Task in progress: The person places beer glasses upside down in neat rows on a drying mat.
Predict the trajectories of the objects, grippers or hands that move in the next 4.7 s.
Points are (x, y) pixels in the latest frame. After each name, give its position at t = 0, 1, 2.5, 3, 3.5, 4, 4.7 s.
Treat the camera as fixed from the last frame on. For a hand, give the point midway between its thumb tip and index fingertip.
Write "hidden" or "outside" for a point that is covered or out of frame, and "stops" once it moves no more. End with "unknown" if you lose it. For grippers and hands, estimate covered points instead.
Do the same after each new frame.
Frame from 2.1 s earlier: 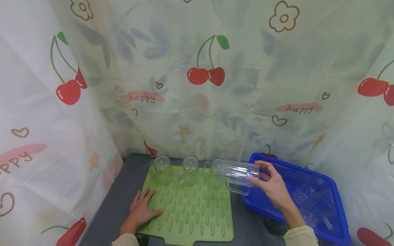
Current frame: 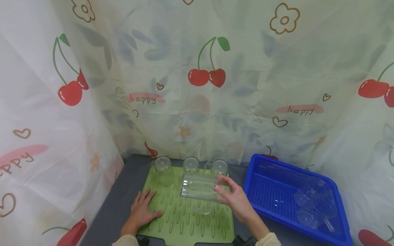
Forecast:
clear beer glass with handle: (202, 188) (193, 194) (184, 205) (182, 208) (177, 207) (177, 206) (177, 203)
left hand: (162, 197) (162, 197) (158, 192) (161, 187) (168, 186) (175, 185) (178, 187)
right hand: (216, 179) (206, 184) (198, 194) (196, 197) (194, 196) (194, 195) (195, 192)

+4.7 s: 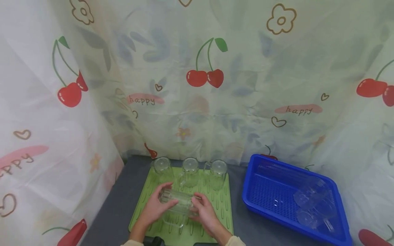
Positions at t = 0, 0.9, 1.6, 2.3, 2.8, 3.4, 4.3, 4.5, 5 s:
clear beer glass with handle: (177, 204) (169, 197) (161, 196) stops
left hand: (177, 188) (167, 184) (163, 183) (167, 185) (168, 186) (160, 183) (157, 194) (156, 198) (156, 201)
right hand: (194, 192) (192, 198) (199, 194) (206, 196) (205, 196) (210, 191) (225, 183) (228, 180) (241, 172)

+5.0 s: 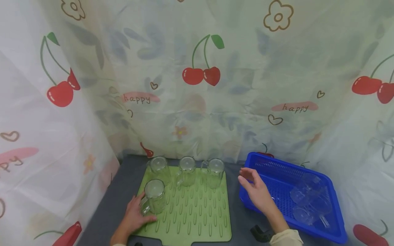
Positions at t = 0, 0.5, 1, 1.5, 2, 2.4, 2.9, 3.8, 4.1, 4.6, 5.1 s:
clear beer glass with handle: (312, 210) (312, 210) (312, 210) (312, 210) (312, 210) (312, 210) (312, 210) (312, 210) (309, 209) (307, 207) (306, 202)
right hand: (238, 171) (247, 168) (258, 163) (272, 160) (283, 167) (292, 173) (294, 180) (300, 195) (300, 195) (300, 193) (301, 189)

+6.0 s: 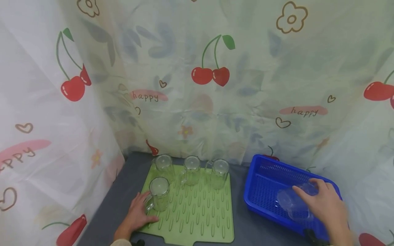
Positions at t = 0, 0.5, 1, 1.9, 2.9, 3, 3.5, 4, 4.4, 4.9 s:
clear beer glass with handle: (297, 196) (289, 188) (273, 180) (252, 179) (235, 183) (233, 183) (225, 185) (221, 188) (216, 192) (208, 200)
right hand: (299, 181) (292, 174) (279, 169) (259, 171) (243, 176) (241, 176) (235, 176) (232, 178) (228, 181) (221, 186)

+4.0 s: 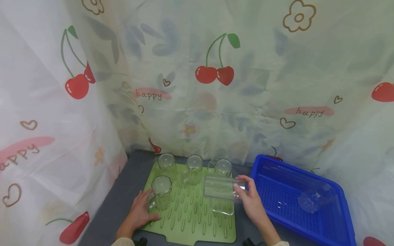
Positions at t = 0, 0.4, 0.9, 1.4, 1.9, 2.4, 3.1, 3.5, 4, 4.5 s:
clear beer glass with handle: (223, 188) (219, 192) (211, 199) (207, 203) (207, 204) (206, 203) (203, 201) stops
right hand: (235, 178) (230, 181) (224, 186) (221, 188) (222, 189) (221, 188) (219, 188) (219, 187) (218, 187) (216, 189)

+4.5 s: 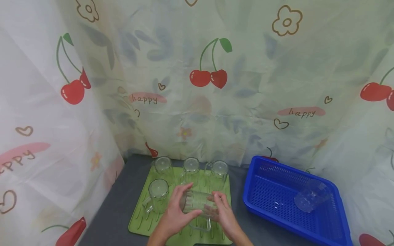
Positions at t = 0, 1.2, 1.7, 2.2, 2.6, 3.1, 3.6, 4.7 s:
clear beer glass with handle: (199, 204) (188, 198) (189, 199) (189, 200) (188, 200) stops
left hand: (197, 193) (197, 187) (198, 191) (197, 194) (196, 193) (198, 191) (182, 180) (157, 188)
right hand: (213, 190) (217, 191) (217, 191) (216, 193) (217, 193) (220, 188) (229, 182) (241, 177)

